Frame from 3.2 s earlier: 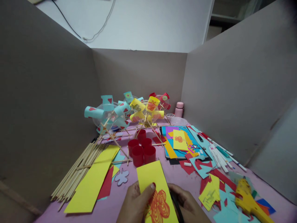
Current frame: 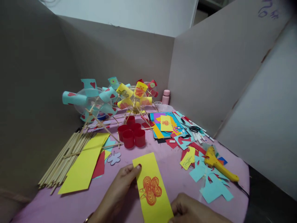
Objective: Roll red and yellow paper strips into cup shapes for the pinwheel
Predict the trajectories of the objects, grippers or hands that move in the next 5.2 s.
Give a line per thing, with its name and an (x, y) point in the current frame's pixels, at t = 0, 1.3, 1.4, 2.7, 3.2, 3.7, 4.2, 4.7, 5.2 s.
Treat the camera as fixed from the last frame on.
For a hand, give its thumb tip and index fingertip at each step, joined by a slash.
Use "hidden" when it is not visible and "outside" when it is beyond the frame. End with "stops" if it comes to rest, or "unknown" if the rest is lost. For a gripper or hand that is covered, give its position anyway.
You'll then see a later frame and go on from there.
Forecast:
yellow paper strip with orange butterfly drawing: (152, 189) (149, 184) (149, 185) (154, 161) (148, 168) (145, 187) (140, 174) (155, 184) (154, 185)
left hand: (144, 165)/(145, 177) (141, 172)/(144, 175) (142, 172)/(144, 174) (147, 170)/(151, 174) (132, 161)/(126, 160) (131, 161)/(130, 158) (127, 160)/(128, 169) (148, 177)/(151, 187) (142, 174)/(144, 189)
right hand: (166, 222)/outside (162, 181)/(150, 176) (163, 182)/(150, 177) (163, 161)/(159, 163) (166, 168)/(163, 163) (157, 191)/(153, 187) (153, 183)/(151, 191) (161, 171)/(159, 160) (166, 177)/(156, 175)

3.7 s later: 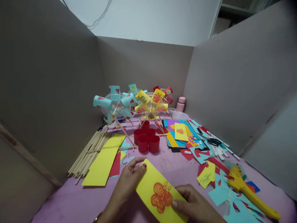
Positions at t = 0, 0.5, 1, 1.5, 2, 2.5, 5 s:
yellow paper strip with orange butterfly drawing: (160, 195) (155, 180) (171, 195) (170, 197) (166, 181) (174, 187) (170, 191)
left hand: (148, 165)/(146, 161) (144, 163)/(145, 172) (164, 185)/(166, 196) (158, 180)/(159, 196) (159, 176)/(155, 193) (156, 172)/(159, 183) (166, 190)/(168, 191)
right hand: (173, 202)/(168, 196) (168, 192)/(165, 201) (177, 180)/(175, 169) (182, 189)/(173, 184) (182, 174)/(178, 182) (180, 174)/(181, 182) (173, 184)/(177, 189)

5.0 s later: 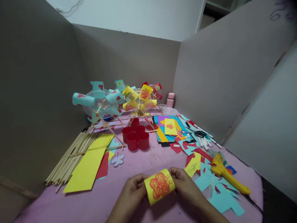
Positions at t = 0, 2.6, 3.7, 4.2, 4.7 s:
yellow paper strip with orange butterfly drawing: (160, 186) (158, 215) (168, 187) stops
yellow hot glue gun: (222, 171) (222, 171) (224, 162) (236, 155) (242, 153)
left hand: (155, 186)/(157, 187) (143, 207)/(142, 216) unknown
right hand: (162, 179)/(165, 183) outside/(157, 204) (228, 170)/(222, 163) (233, 162)/(232, 156) (238, 162)/(231, 155)

